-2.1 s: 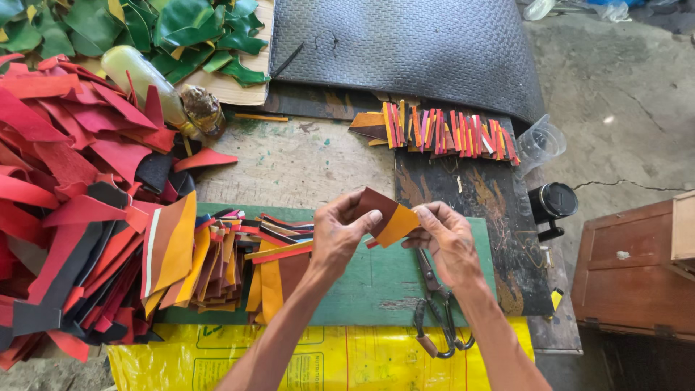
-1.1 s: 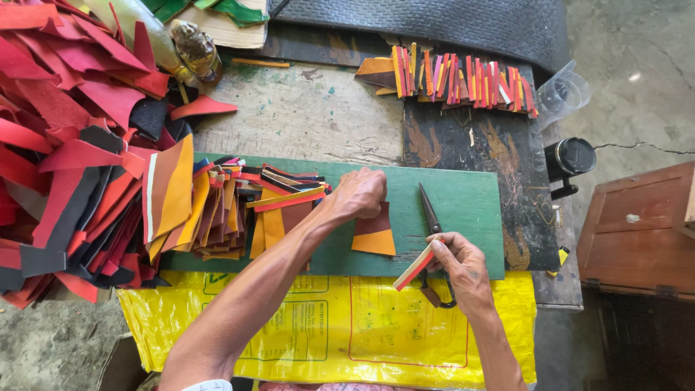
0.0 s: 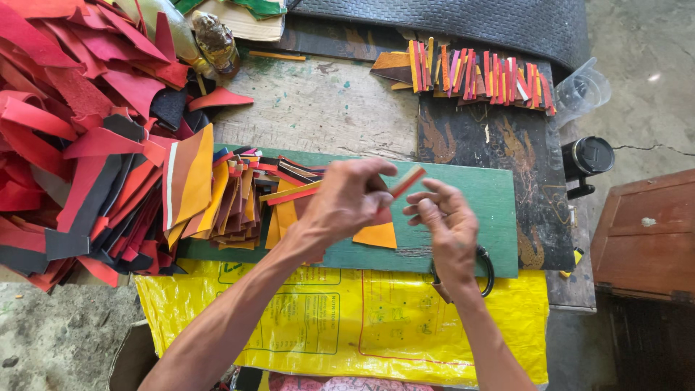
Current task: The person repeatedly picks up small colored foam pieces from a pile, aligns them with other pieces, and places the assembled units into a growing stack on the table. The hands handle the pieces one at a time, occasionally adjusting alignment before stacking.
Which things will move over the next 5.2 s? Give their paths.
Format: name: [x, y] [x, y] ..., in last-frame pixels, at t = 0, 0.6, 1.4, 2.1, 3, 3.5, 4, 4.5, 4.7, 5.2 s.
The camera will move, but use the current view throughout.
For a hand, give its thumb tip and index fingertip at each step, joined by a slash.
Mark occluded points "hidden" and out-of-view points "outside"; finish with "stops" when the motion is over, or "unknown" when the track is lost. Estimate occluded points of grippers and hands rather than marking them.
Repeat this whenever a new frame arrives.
brown and yellow foam piece: [377, 230] [371, 226] [373, 222] [376, 215] [366, 215] stops
red and cream striped foam strip: [404, 184] [333, 200] [341, 199] [342, 198] [340, 196] [335, 201] [339, 199] [341, 198] [341, 198] [396, 137]
left hand: [389, 198]/[398, 172] [327, 218]/[327, 192] [333, 215]/[334, 191] [334, 215]/[335, 193] [334, 213]/[333, 190] [329, 218]/[328, 197] [331, 217]/[330, 196] [334, 216]/[333, 194] [333, 214]/[333, 193] [379, 162]/[383, 140]
right hand: [424, 206]/[426, 187] [394, 228]/[369, 212] [388, 252]/[370, 211] [401, 232]/[390, 206] [377, 249]/[374, 220] [363, 255]/[368, 221] [375, 238]/[375, 221] [368, 244]/[365, 221] [367, 245]/[365, 225] [384, 262]/[360, 228]

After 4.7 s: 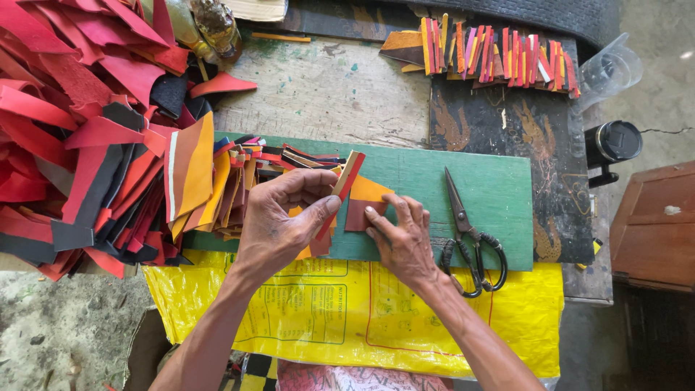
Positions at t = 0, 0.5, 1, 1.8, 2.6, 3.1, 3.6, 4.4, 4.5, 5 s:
brown and yellow foam piece: [367, 204] [370, 203] [372, 200] [413, 195] [400, 209] [385, 214] [376, 212] [367, 209] stops
red and cream striped foam strip: [343, 186] [405, 120] [451, 100] [387, 164] [403, 149] [393, 164] [390, 164] [395, 159] [394, 157] [388, 160]
left hand: [335, 202]/[335, 181] [382, 148]/[387, 124] [423, 121]/[429, 104] [377, 177]/[382, 155] [387, 153]/[398, 150] [388, 156]/[392, 157] [387, 156]/[391, 155] [387, 152]/[395, 154] [386, 153]/[395, 154] [384, 153]/[389, 156]
right hand: [372, 234]/[370, 213] [389, 251]/[365, 216] [390, 234]/[366, 214] [431, 205]/[439, 195] [385, 223]/[403, 194] [397, 240]/[387, 203] [401, 229]/[394, 198] [400, 225]/[373, 208] [394, 229]/[372, 207] [389, 228]/[372, 205]

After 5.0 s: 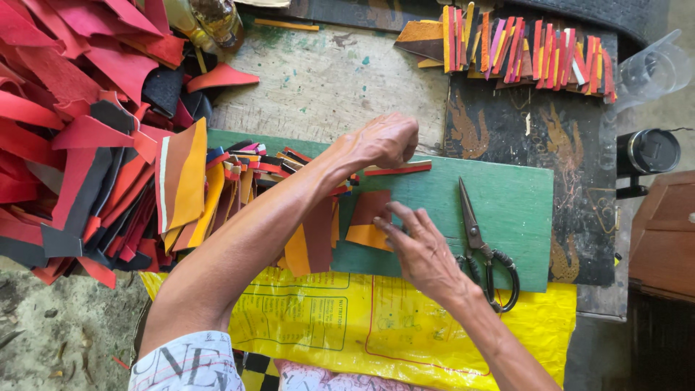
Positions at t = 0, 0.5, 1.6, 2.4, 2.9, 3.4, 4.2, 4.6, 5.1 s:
brown and yellow foam piece: [370, 219] [370, 222] [374, 215] [374, 215] [374, 215] [374, 215] [430, 209] [411, 237] [409, 241]
small glass glue jar: [223, 27] [223, 27] [450, 90] [542, 99] [504, 98] stops
glue-crusted brown jar lid: [213, 5] [213, 5] hidden hidden [379, 90] [363, 89] stops
left hand: [395, 155]/[400, 159] [373, 42]/[374, 19] [417, 114]/[431, 95] outside/[406, 3] [375, 107]/[385, 71] [388, 141]/[389, 146] [441, 209]/[444, 201] [416, 237]/[428, 198] [413, 243]/[424, 194]
right hand: [395, 243]/[377, 219] [392, 244]/[380, 216] [467, 159]/[457, 87] [511, 110]/[542, 90] [487, 130]/[527, 71] [538, 127]/[509, 107] [533, 118]/[506, 110] [512, 164]/[500, 145] [467, 240]/[433, 208]

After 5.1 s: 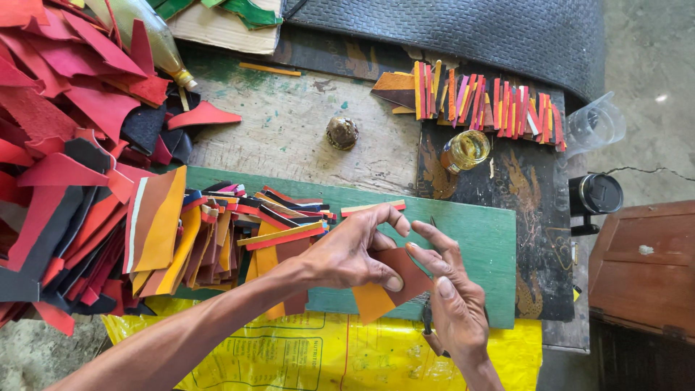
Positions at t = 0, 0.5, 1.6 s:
right hand: [445, 285]/[413, 252] [449, 286]/[420, 258] [425, 296]/[417, 255]

